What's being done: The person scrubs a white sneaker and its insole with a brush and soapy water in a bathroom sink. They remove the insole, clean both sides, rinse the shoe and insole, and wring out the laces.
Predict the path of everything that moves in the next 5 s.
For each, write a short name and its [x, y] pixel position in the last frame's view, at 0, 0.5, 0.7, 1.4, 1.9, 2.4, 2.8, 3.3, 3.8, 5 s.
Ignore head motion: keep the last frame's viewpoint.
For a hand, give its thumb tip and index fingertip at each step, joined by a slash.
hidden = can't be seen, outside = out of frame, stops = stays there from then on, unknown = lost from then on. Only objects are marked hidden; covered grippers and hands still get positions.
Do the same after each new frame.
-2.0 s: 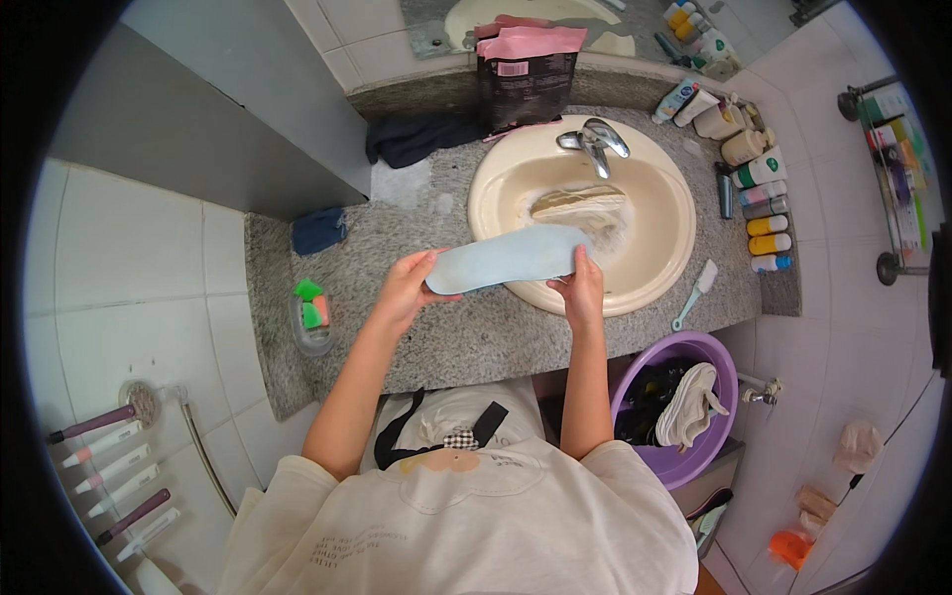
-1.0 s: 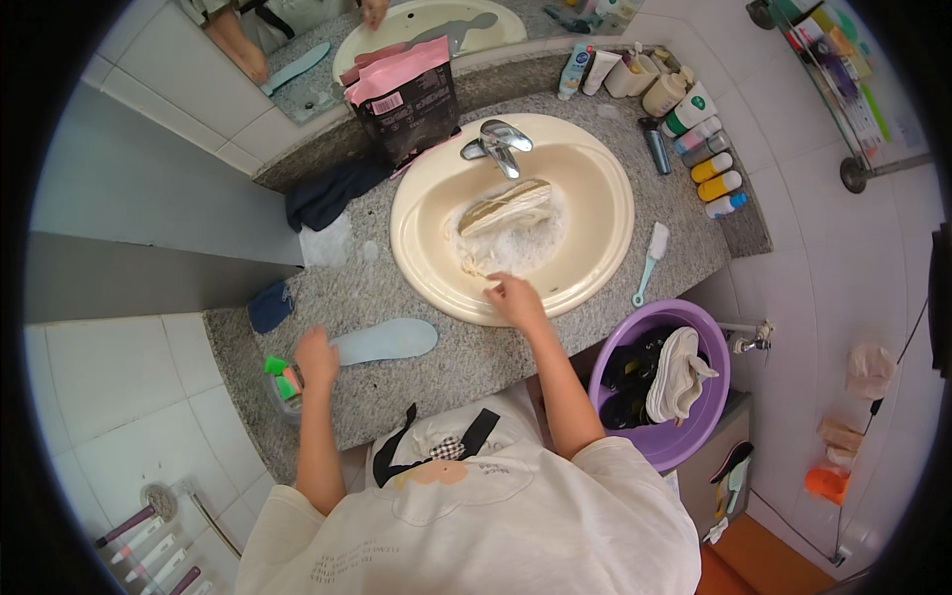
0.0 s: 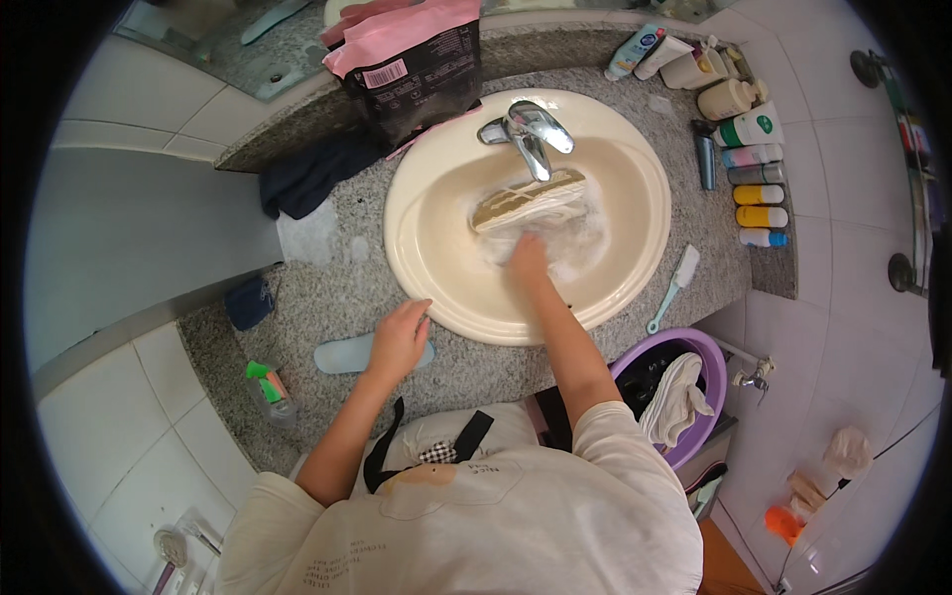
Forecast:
white shoelaces: [524, 245] [526, 247] [524, 243] [509, 244] [515, 230] [514, 257] [508, 262] [498, 231] [460, 275] [462, 267]
left hand: [426, 323]/[429, 304] [430, 345]/[434, 326] [439, 354]/[443, 337] [428, 344]/[431, 325] [430, 347]/[434, 329] [480, 308]/[483, 291] [504, 272]/[505, 247] [415, 322]/[416, 303] [468, 238]/[483, 233] [441, 231]/[458, 243]
right hand: [520, 242]/[525, 238] [552, 257]/[560, 249] [524, 258]/[547, 237] [508, 247]/[517, 243] [511, 237]/[511, 236] [529, 266]/[525, 256] [540, 265]/[541, 248] [485, 256]/[496, 244] [457, 277]/[465, 263] [508, 216]/[467, 214]

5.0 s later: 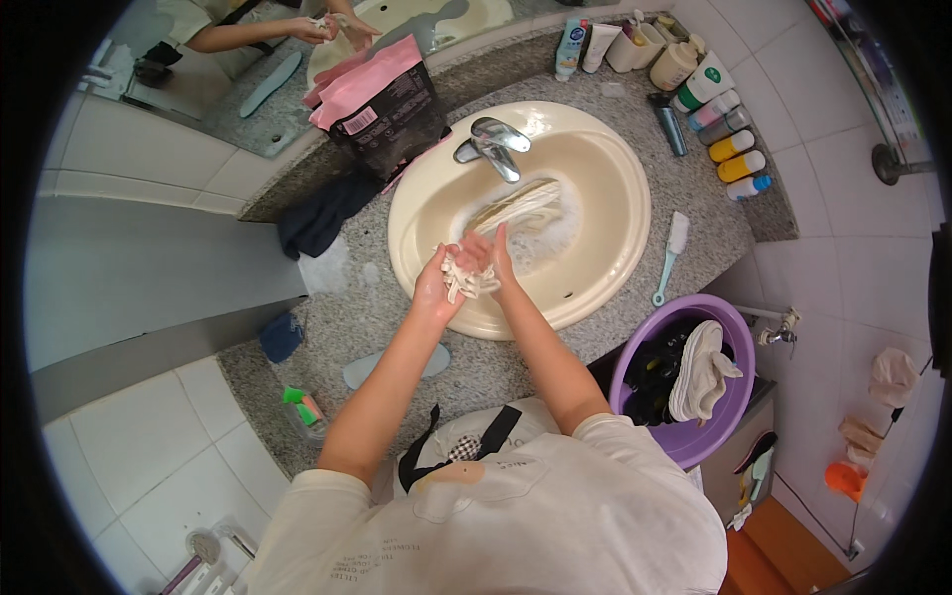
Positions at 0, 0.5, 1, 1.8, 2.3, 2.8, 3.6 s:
white shoelaces: [466, 275] [425, 281] [444, 277] [430, 273] [439, 276] [454, 261] [421, 275]
left hand: [438, 244]/[453, 250] [414, 248]/[429, 259] [421, 250]/[426, 261] [408, 219]/[420, 229] [412, 233]/[412, 225] [448, 261]/[467, 248] [405, 242]/[408, 255]
right hand: [501, 223]/[466, 230] [482, 266]/[496, 279] [480, 261]/[493, 272] [470, 244]/[447, 259] [466, 274]/[456, 302] [452, 260]/[461, 237] [465, 264]/[459, 258]

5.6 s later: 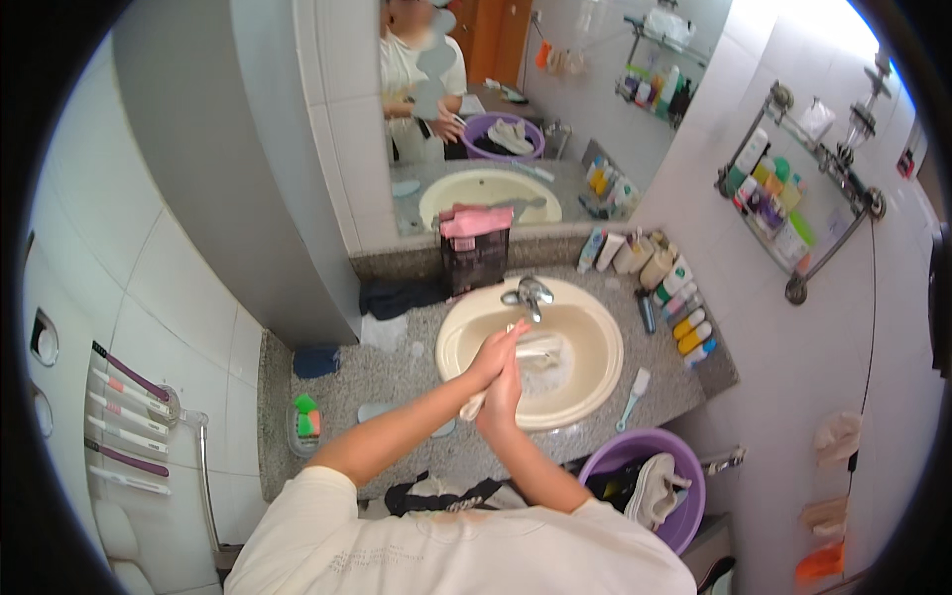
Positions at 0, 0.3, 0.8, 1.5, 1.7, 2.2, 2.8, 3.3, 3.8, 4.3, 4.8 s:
white shoelaces: [476, 402] [487, 398] [498, 370] [506, 352] [514, 358] [527, 368] [557, 374] [528, 349] [509, 359] [495, 364] [488, 359]
left hand: [518, 329]/[529, 329] [518, 332]/[526, 341] [490, 326]/[495, 334] [518, 336]/[530, 342] [519, 342]/[528, 352] [533, 364]/[540, 374] [572, 384]/[576, 390] [541, 349]/[547, 363] [517, 342]/[524, 346] [504, 344]/[498, 357] [498, 345]/[499, 339]
right hand: [522, 347]/[500, 341] [521, 330]/[506, 337] [511, 343]/[494, 345] [525, 349]/[514, 332] [521, 347]/[509, 345] [536, 365]/[516, 360] [570, 385]/[550, 378] [541, 353]/[517, 352] [532, 336]/[508, 338] [514, 355]/[510, 368] [500, 363]/[497, 357]

